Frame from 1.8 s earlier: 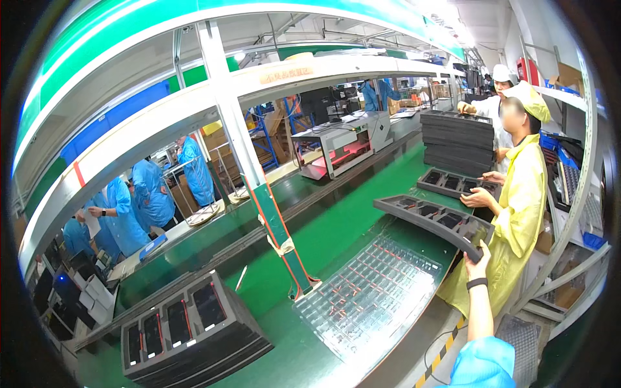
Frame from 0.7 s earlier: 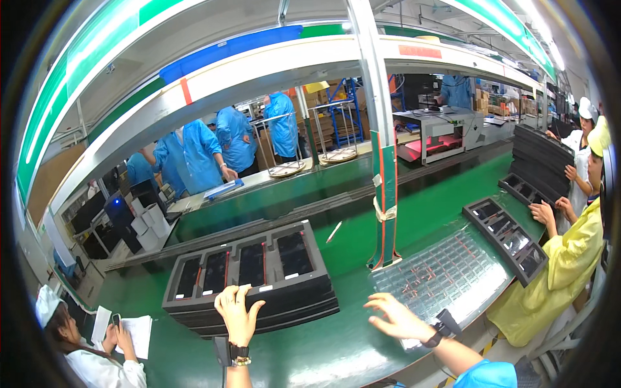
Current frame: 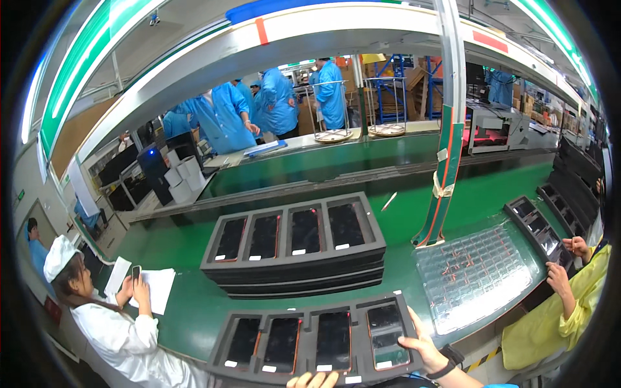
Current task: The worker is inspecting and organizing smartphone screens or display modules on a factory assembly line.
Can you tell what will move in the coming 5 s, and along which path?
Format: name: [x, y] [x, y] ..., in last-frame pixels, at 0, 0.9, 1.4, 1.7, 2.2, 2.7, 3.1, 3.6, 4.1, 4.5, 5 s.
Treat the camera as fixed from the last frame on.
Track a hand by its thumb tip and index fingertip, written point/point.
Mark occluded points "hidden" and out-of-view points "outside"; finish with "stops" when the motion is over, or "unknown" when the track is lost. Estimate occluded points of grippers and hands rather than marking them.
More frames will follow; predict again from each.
black foam tray: [309, 340] [319, 335] [328, 328] stops
orange-edged smartphone: [243, 341] [259, 342] [270, 335] [299, 339] [299, 341] [297, 336] [326, 329] [338, 338] [339, 341] hidden hidden
orange-edged smartphone: [281, 343] [297, 345] [297, 345] [295, 343] [297, 345] [295, 340] [326, 331] [336, 334] [338, 335] hidden hidden
orange-edged smartphone: [387, 336] [379, 327] [360, 321] [336, 333] [330, 336] [331, 333] [328, 327] [341, 346] [346, 345] hidden hidden
left hand: [332, 380]/[335, 374] [257, 342]/[246, 334] [281, 345]/[260, 325] [308, 346]/[284, 329] [303, 345]/[290, 331] [305, 339]/[289, 324] [333, 334]/[323, 320] [337, 356]/[346, 328] [337, 357]/[334, 332] [340, 359]/[336, 330] [334, 358]/[326, 336]
right hand: [399, 341]/[406, 308] [384, 320]/[389, 303] [359, 330]/[367, 309] [338, 342]/[345, 320] [331, 350]/[344, 321] [331, 346]/[345, 315] [336, 350]/[345, 322] [353, 339]/[357, 319] [400, 332]/[404, 310] [520, 270]/[517, 259] [510, 260]/[509, 258]

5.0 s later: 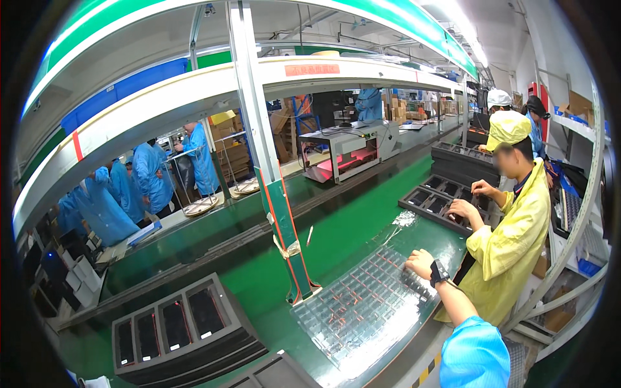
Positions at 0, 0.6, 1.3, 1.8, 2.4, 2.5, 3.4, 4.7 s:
right hand: [411, 268]/[409, 267] [406, 266]/[403, 264] [401, 262]/[394, 261] [391, 256]/[387, 256] [394, 254]/[392, 255] [392, 252]/[391, 253] outside outside

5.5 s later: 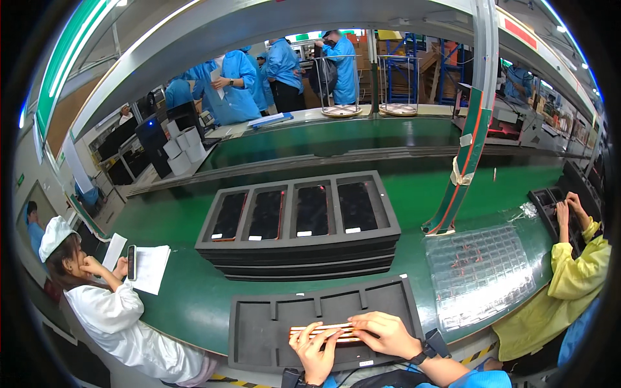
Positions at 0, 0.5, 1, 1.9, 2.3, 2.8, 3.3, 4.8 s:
orange-edged smartphone: [323, 337] hidden hidden hidden hidden [336, 329] [326, 338] [324, 341]
orange-edged smartphone: [323, 328] hidden hidden hidden hidden [335, 324] [327, 329] [325, 331]
orange-edged smartphone: [323, 333] hidden hidden hidden hidden [337, 327] [327, 333] [324, 337]
orange-edged smartphone: [323, 340] hidden hidden hidden hidden [339, 331] [327, 342] [323, 345]
right hand: [357, 332]/[356, 326] [349, 348]/[346, 334] [544, 332]/[556, 321] [512, 246]/[514, 248] [501, 249]/[509, 247] [483, 268]/[488, 268] [383, 355]/[392, 351] [354, 351]/[357, 339]

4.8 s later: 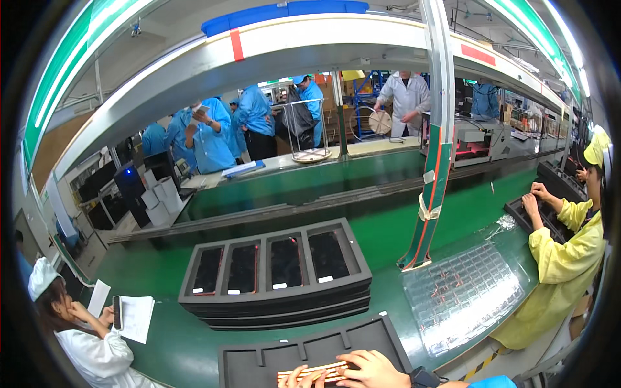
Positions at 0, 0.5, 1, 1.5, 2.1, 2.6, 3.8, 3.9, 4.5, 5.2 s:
right hand: [343, 385]/[345, 373] [329, 381]/[326, 374] [343, 369]/[345, 362] [339, 380]/[344, 374] [340, 374]/[341, 369] [346, 376]/[341, 371] [348, 380]/[345, 378] stops

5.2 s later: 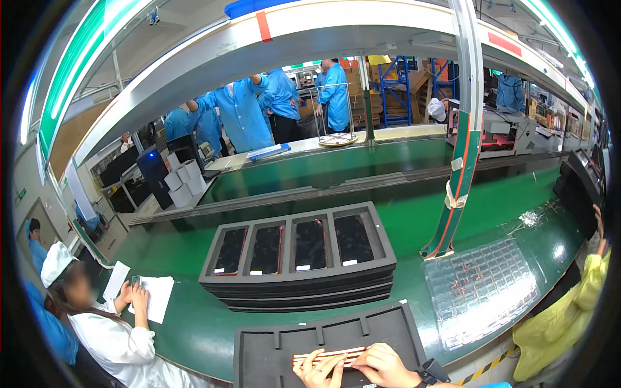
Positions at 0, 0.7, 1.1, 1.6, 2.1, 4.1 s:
black foam tray: [325, 349] [325, 349] [325, 349] [325, 349] [325, 349] [501, 330]
orange-edged smartphone: [329, 361] [330, 362] [339, 358] [328, 342] [303, 357] hidden
orange-edged smartphone: [329, 354] [330, 354] [340, 350] [323, 338] [281, 351] hidden
orange-edged smartphone: [329, 358] [330, 358] [339, 354] [331, 345] [347, 350] hidden
orange-edged smartphone: [329, 366] [330, 366] [339, 362] [335, 348] [351, 346] hidden
left hand: [339, 362]/[340, 356] [342, 363]/[342, 358] [343, 366]/[338, 344] [339, 355]/[325, 335] [296, 360]/[291, 355] [296, 342]/[321, 333]
right hand: [357, 368]/[356, 365] [363, 375]/[358, 364] [359, 377]/[359, 364] [347, 368]/[362, 339] [350, 356]/[359, 334] [519, 358]/[511, 350]

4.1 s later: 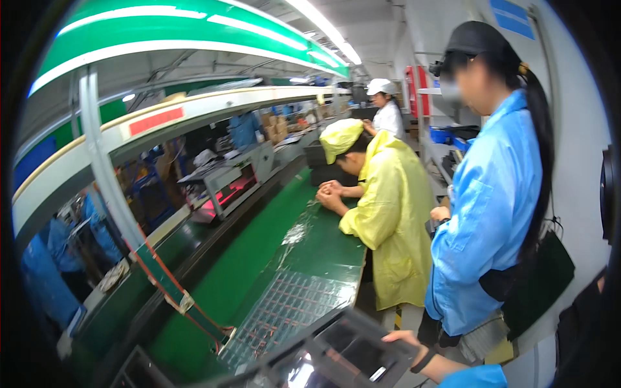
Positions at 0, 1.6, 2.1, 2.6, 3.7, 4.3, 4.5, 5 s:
black foam tray: [325, 361] [321, 247] stops
orange-edged smartphone: [152, 381] [152, 381] [152, 381] [152, 381] [152, 381] outside outside outside
right hand: [389, 340]/[373, 342] [491, 256]/[500, 257] [390, 356]/[394, 352] outside outside outside outside outside

